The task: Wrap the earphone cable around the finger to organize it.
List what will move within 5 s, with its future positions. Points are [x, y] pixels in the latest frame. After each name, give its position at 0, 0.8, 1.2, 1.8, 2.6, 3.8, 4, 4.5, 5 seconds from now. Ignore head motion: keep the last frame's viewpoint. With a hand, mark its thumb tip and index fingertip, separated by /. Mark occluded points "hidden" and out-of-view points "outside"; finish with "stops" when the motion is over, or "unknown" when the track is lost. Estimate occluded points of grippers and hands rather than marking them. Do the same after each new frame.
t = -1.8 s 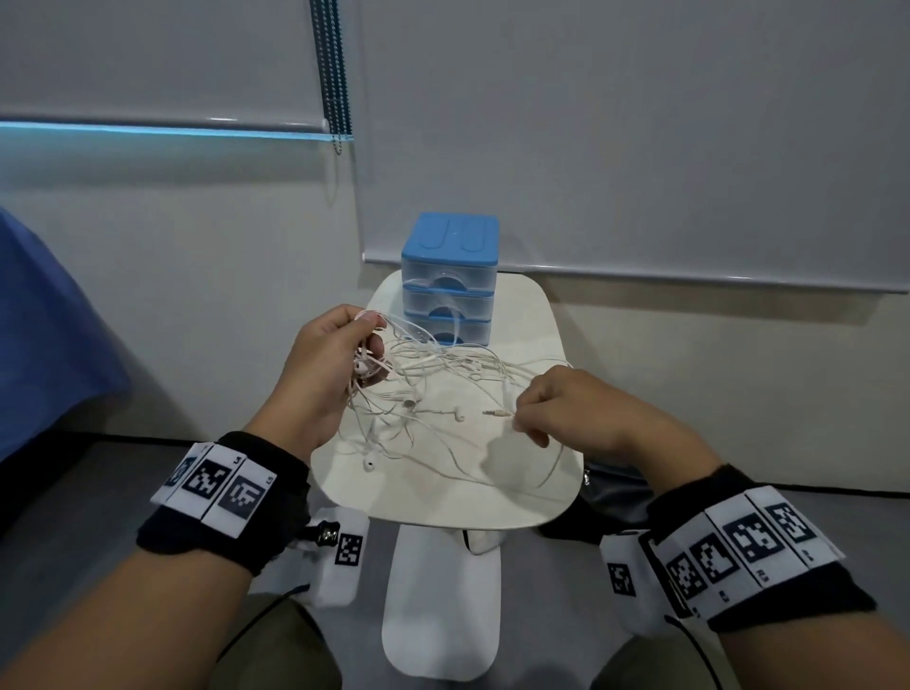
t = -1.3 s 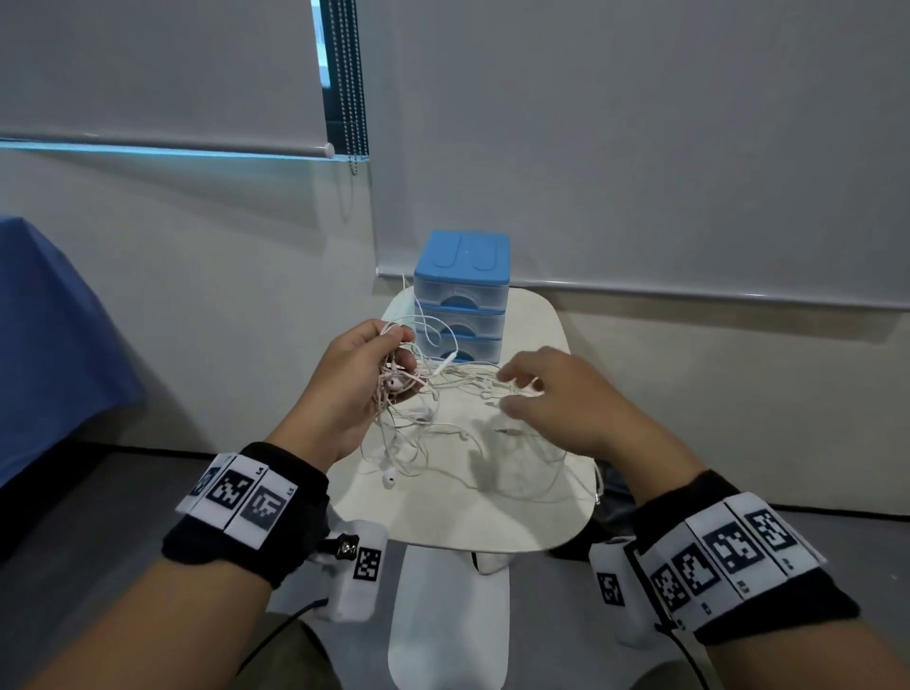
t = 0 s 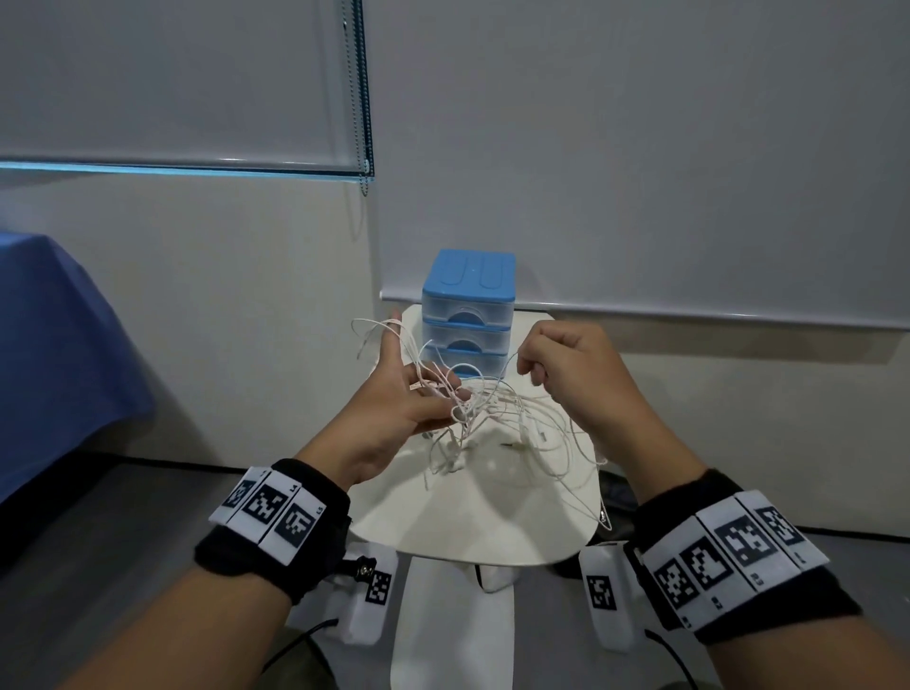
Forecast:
tangled bunch of white earphones: [458, 408] [454, 413] [453, 437] [463, 467] [462, 468] [442, 468] [444, 475] [440, 479] [438, 481]
left hand: [459, 409]/[402, 305] [438, 399]/[394, 323] [443, 447]/[407, 357] [462, 473]/[436, 394] [465, 468]/[441, 394] [450, 471]/[464, 432] [443, 467]/[463, 432] [442, 455]/[463, 430] [441, 452]/[463, 432]
right hand: [528, 357]/[527, 376] [499, 439]/[511, 446] [493, 449]/[500, 455] [492, 487]/[496, 488] [479, 433]/[487, 456] [512, 406]/[506, 392] [517, 460]/[530, 479] [637, 263]/[634, 292] [800, 170]/[767, 172]

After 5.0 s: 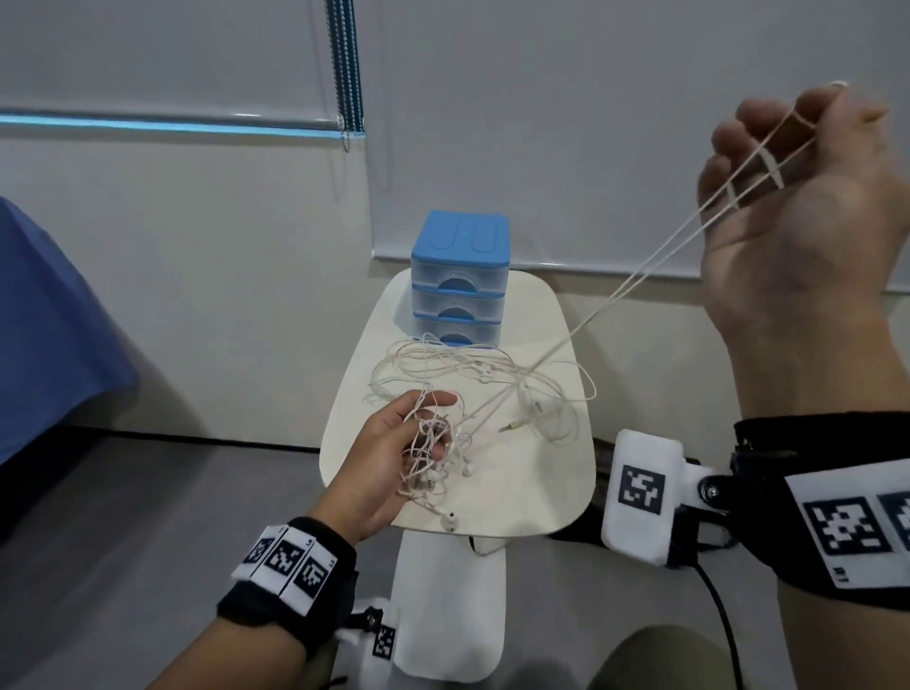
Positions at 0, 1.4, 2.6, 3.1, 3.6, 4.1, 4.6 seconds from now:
tangled bunch of white earphones: [431, 452] [426, 453] [443, 455] [448, 448] [455, 474] [456, 475] [463, 482]
left hand: [434, 422]/[456, 401] [431, 421]/[454, 402] [433, 435]/[441, 385] [452, 441]/[446, 378] [448, 420]/[451, 378] [448, 431]/[452, 380] [468, 414]/[470, 376]
right hand: [835, 108]/[798, 111] [568, 404]/[581, 425] [474, 474]/[474, 467] [459, 439]/[468, 414] [448, 444]/[467, 467] [461, 466]/[463, 470] [459, 449]/[465, 454]

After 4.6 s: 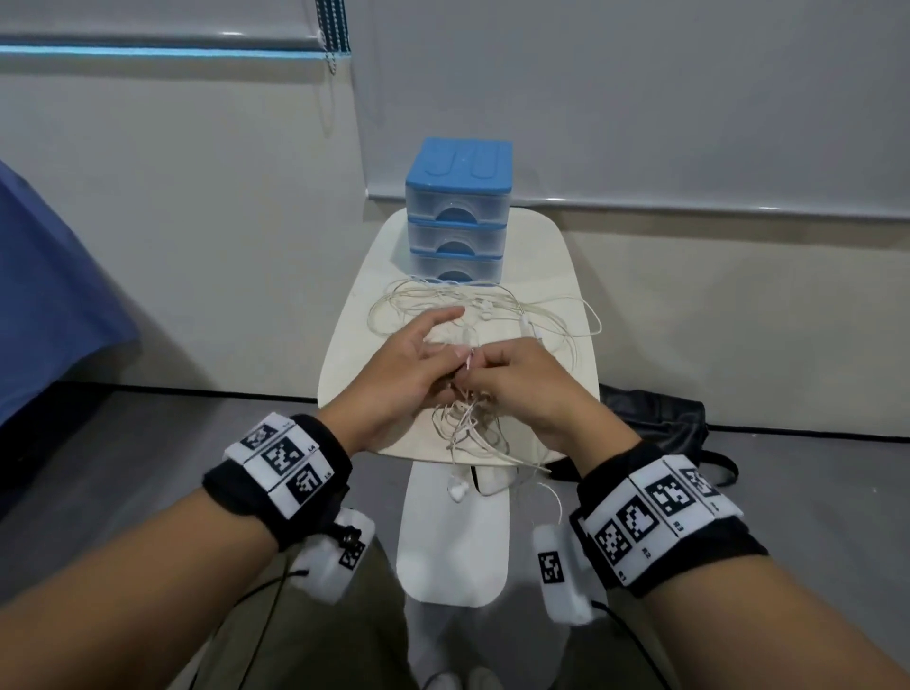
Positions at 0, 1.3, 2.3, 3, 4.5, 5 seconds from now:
tangled bunch of white earphones: [465, 417] [444, 393] [448, 352] [452, 340] [447, 386] [447, 386]
left hand: [469, 349]/[470, 310] [462, 290]/[459, 337] [460, 273]/[467, 311] [466, 290]/[462, 310] [468, 343]/[452, 320] [469, 341]/[470, 307]
right hand: [460, 385]/[466, 389] [550, 261]/[554, 275] [620, 175]/[635, 186] outside/[766, 35] [512, 365]/[512, 326] [526, 361]/[523, 344]

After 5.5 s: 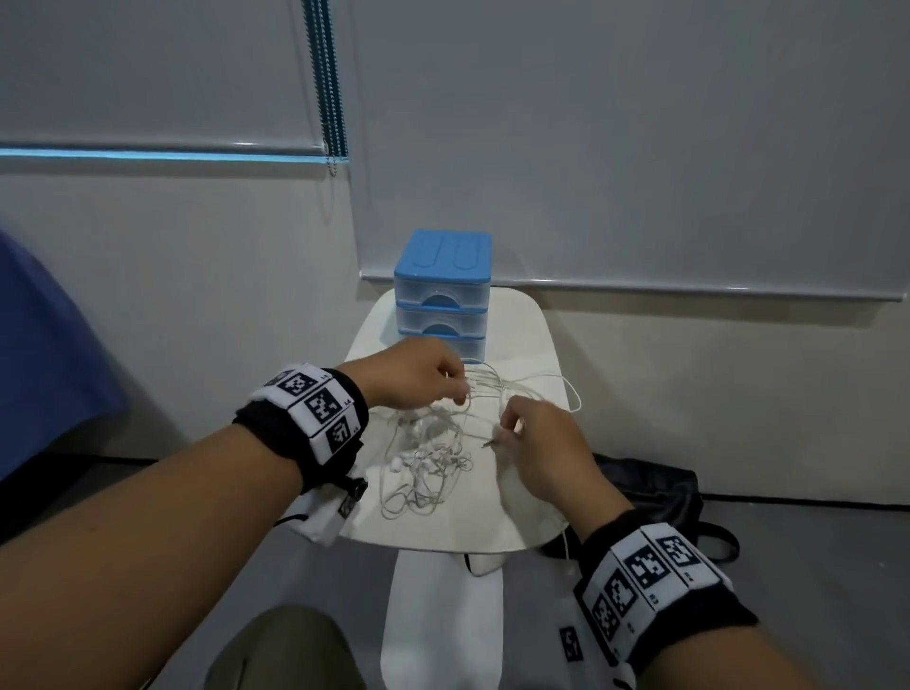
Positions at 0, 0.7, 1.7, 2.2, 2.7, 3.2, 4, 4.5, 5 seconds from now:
tangled bunch of white earphones: [427, 469] [435, 455] [435, 457] [439, 459] [457, 451] [417, 422] [430, 400] [414, 383] [408, 392]
left hand: [472, 388]/[463, 406] [457, 317]/[458, 343] [456, 276]/[490, 260] [486, 329]/[480, 340] [514, 357]/[526, 354] [442, 287]/[432, 311] [458, 292]/[462, 300] [456, 329]/[446, 342] [452, 324]/[449, 349]
right hand: [497, 428]/[502, 433] [488, 362]/[492, 343] [478, 293]/[473, 313] [503, 165]/[503, 188] [468, 61]/[472, 84] [583, 230]/[607, 213] [487, 289]/[498, 296] [644, 163]/[651, 173] [682, 145]/[673, 179]

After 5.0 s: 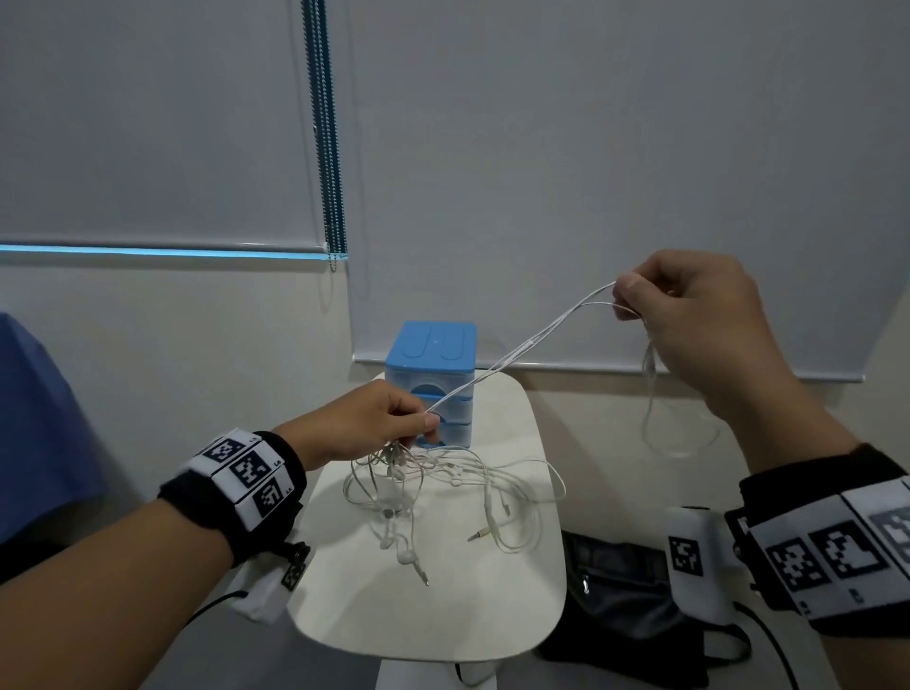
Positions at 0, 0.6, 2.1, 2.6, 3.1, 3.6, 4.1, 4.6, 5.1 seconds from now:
tangled bunch of white earphones: [394, 491] [393, 495] [351, 493] [373, 522] [377, 501] [403, 494] [425, 468] [413, 433] [436, 424]
white wired earphones: hidden hidden hidden hidden [503, 359] [537, 352] [494, 364] [507, 373] [499, 371]
left hand: [438, 418]/[435, 441] [436, 435]/[419, 454] [428, 440]/[418, 451] [436, 433]/[428, 458] [436, 451]/[425, 463] [442, 464]/[434, 464] [451, 427]/[436, 450] [413, 381]/[411, 403] [446, 402]/[463, 394]
right hand: [627, 274]/[623, 300] [534, 350]/[544, 358] [507, 325]/[515, 356] [520, 340]/[551, 338] [471, 330]/[485, 362] [541, 322]/[544, 341] [496, 328]/[487, 334] [461, 386]/[478, 362] [484, 363]/[494, 385]

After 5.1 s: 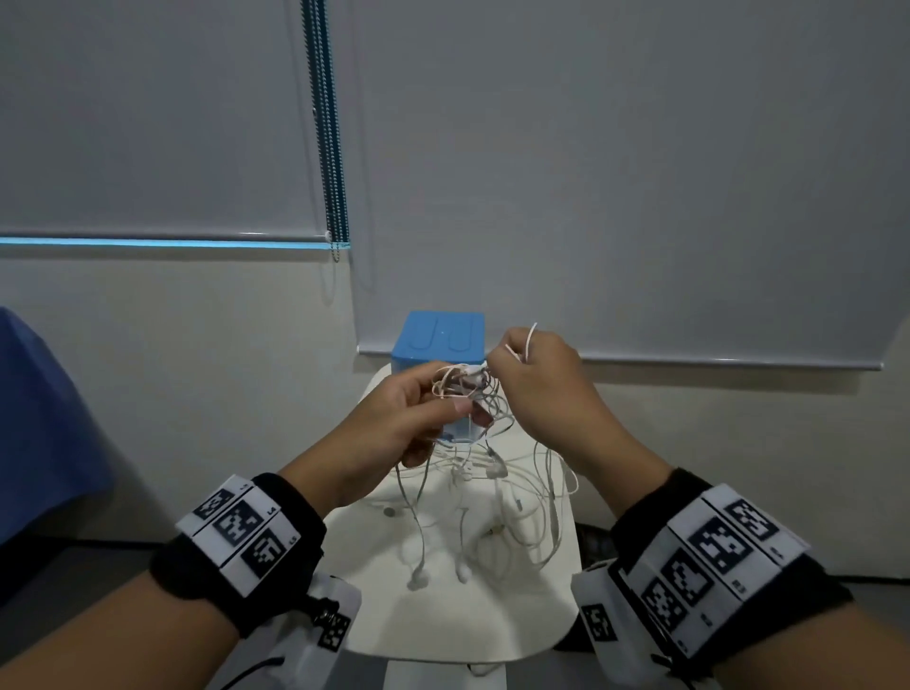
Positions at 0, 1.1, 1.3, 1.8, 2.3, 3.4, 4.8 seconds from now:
tangled bunch of white earphones: [452, 420] [418, 528] [415, 546] [414, 560] stops
white wired earphones: [515, 363] [543, 356] [536, 339] [509, 369] [553, 376] [479, 274] [524, 366]
left hand: [459, 395]/[477, 387] [439, 463]/[439, 450] [439, 481]/[445, 474] [422, 336]/[455, 278] [478, 389]/[482, 422] [372, 215]/[378, 263] [420, 444]/[384, 495]
right hand: [498, 354]/[509, 377] [536, 337]/[544, 338] [529, 300]/[539, 306] [467, 336]/[474, 372] [532, 328]/[528, 364] [541, 337]/[546, 379] [638, 273]/[578, 332]

